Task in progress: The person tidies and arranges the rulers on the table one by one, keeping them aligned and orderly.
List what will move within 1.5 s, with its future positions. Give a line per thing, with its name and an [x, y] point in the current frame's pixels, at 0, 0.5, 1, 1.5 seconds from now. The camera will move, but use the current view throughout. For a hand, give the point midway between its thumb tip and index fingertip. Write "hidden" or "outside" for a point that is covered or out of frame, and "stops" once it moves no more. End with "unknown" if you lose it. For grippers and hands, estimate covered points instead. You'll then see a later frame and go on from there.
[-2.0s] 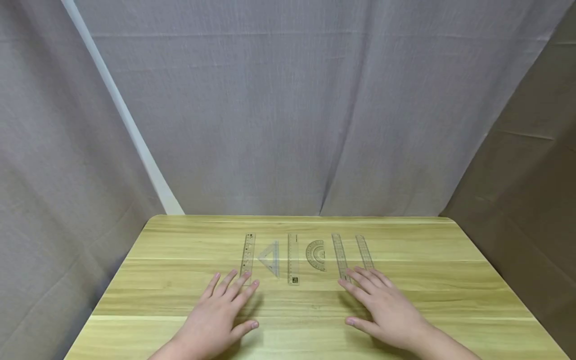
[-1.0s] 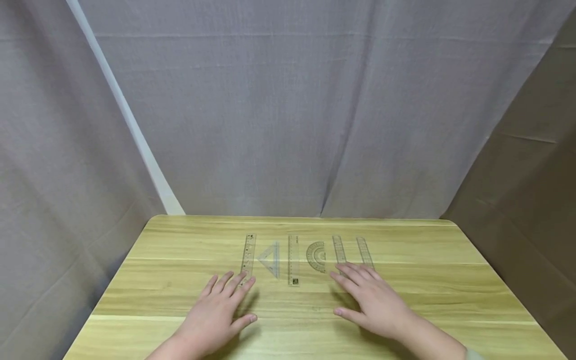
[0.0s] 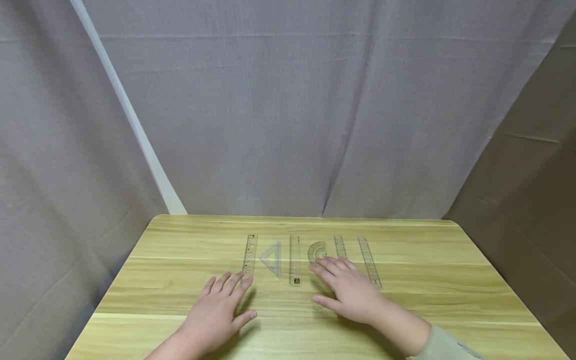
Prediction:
left hand: [264, 293] [263, 291] [260, 287] [254, 283]
right hand: [321, 280] [311, 278] [304, 272] [300, 264]

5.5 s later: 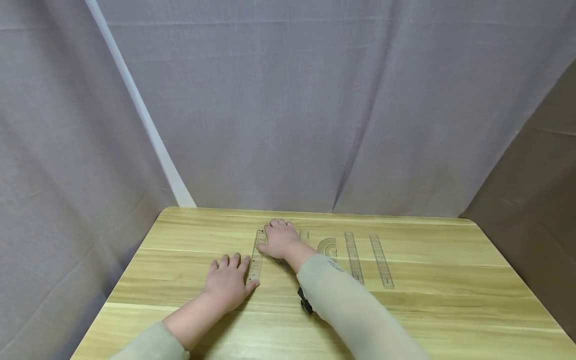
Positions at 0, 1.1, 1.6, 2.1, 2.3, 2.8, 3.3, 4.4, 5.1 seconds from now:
clear ruler with printed pictures: [257, 254] [258, 255] [257, 252] [257, 251] [258, 251] [257, 255] [258, 262] [262, 288] [264, 303]
right hand: [271, 234] [277, 231] [274, 225] [273, 224] [273, 224] [273, 225] [275, 230] [277, 253] [277, 267]

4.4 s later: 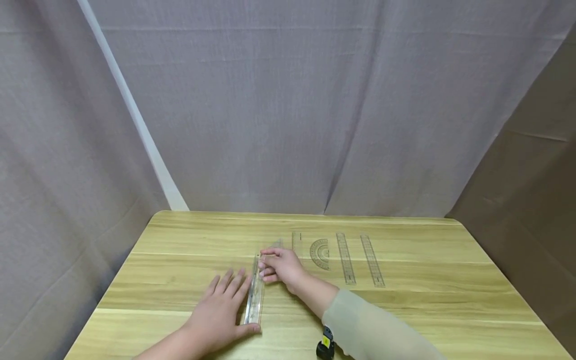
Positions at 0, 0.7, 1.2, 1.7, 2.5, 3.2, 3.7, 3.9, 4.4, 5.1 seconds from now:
clear ruler with printed pictures: [256, 289] [258, 304] [257, 310] [256, 315] stops
right hand: [270, 254] [271, 269] [268, 277] [268, 280] [268, 280] stops

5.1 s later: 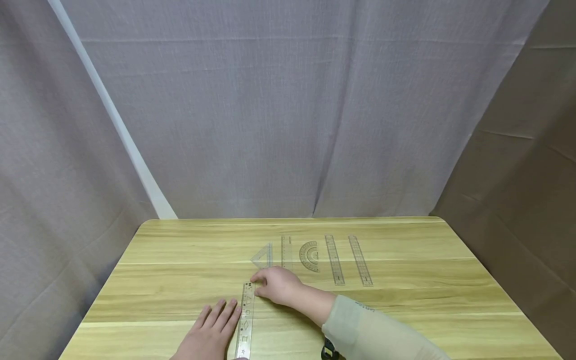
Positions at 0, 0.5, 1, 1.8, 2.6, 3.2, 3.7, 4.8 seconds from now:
left hand: [255, 331] [255, 330] [259, 314] [265, 303] [265, 302] [267, 299] [273, 291] unknown
right hand: [262, 286] [264, 284] [266, 279] [289, 283] [321, 285] [323, 279] [324, 265] [311, 247]

